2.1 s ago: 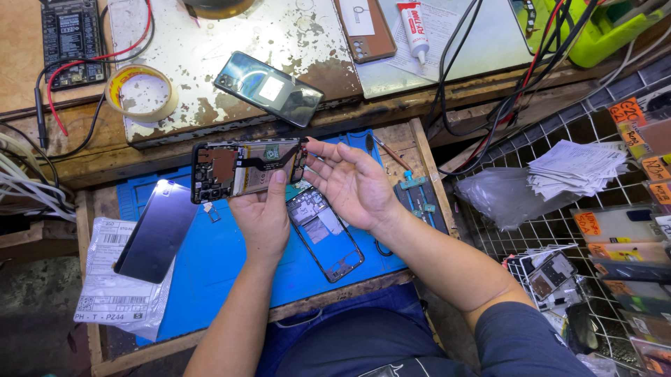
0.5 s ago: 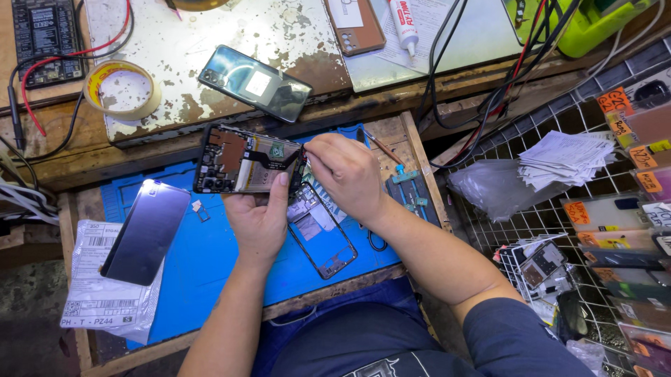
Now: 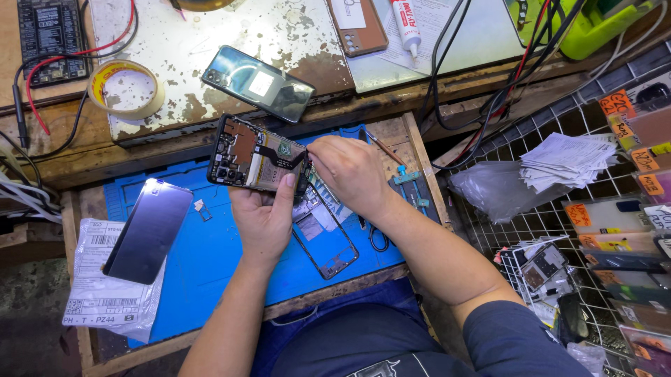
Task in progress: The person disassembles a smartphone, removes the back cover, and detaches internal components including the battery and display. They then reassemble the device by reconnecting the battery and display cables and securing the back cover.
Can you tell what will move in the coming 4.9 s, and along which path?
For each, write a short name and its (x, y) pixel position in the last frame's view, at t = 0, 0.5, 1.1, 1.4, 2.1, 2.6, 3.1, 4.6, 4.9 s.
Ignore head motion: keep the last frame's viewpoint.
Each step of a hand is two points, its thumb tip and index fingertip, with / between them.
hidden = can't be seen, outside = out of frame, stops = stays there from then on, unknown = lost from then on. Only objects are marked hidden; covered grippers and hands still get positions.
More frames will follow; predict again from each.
opened smartphone with exposed battery: (258, 157) (254, 146) (264, 173) (269, 180) (281, 194) (265, 190) (268, 189) (130, 307) (144, 313)
black phone mid-frame: (320, 232) (320, 232) (320, 232) (320, 232) (320, 232) (320, 232) (320, 232) (295, 211) (260, 201)
left hand: (290, 179)/(263, 161) (265, 165)/(248, 144) (257, 173)/(261, 152) (260, 179)/(270, 161) (278, 189)/(290, 175) (255, 184)/(270, 167) (256, 190)/(268, 165) (145, 325)/(128, 314) (157, 328)/(139, 314)
right hand: (311, 159)/(312, 149) (307, 168)/(306, 160) (297, 227)/(287, 220) (293, 240)/(283, 234) (288, 256)/(287, 247) (289, 253)/(275, 249) (304, 206)/(297, 199) (324, 202)/(321, 192) (281, 182)/(276, 176)

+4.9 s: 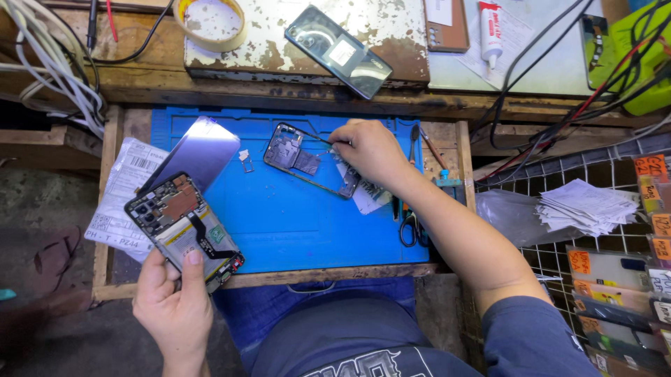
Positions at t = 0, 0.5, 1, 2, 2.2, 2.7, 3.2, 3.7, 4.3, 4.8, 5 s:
opened smartphone with exposed battery: (186, 232) (195, 232) (209, 231) (198, 244) (197, 243) (197, 242) (201, 241) (202, 243) (211, 239) (257, 228) (257, 226)
left hand: (196, 251)/(180, 233) (203, 252)/(188, 233) (216, 250)/(204, 232) (205, 255)/(188, 240) (203, 255)/(186, 239) (202, 255)/(187, 240) (206, 254)/(191, 239) (206, 256)/(192, 239) (216, 252)/(203, 238) (265, 242)/(252, 228) (269, 242)/(254, 229)
right hand: (338, 148)/(333, 140) (331, 141)/(327, 136) (327, 140)/(329, 135) (279, 196)/(282, 193) (279, 192)/(274, 183) (290, 231)/(275, 182) (291, 228)/(269, 186) (281, 216)/(266, 168) (288, 211)/(281, 163) (311, 264)/(296, 244) (310, 265)/(295, 240)

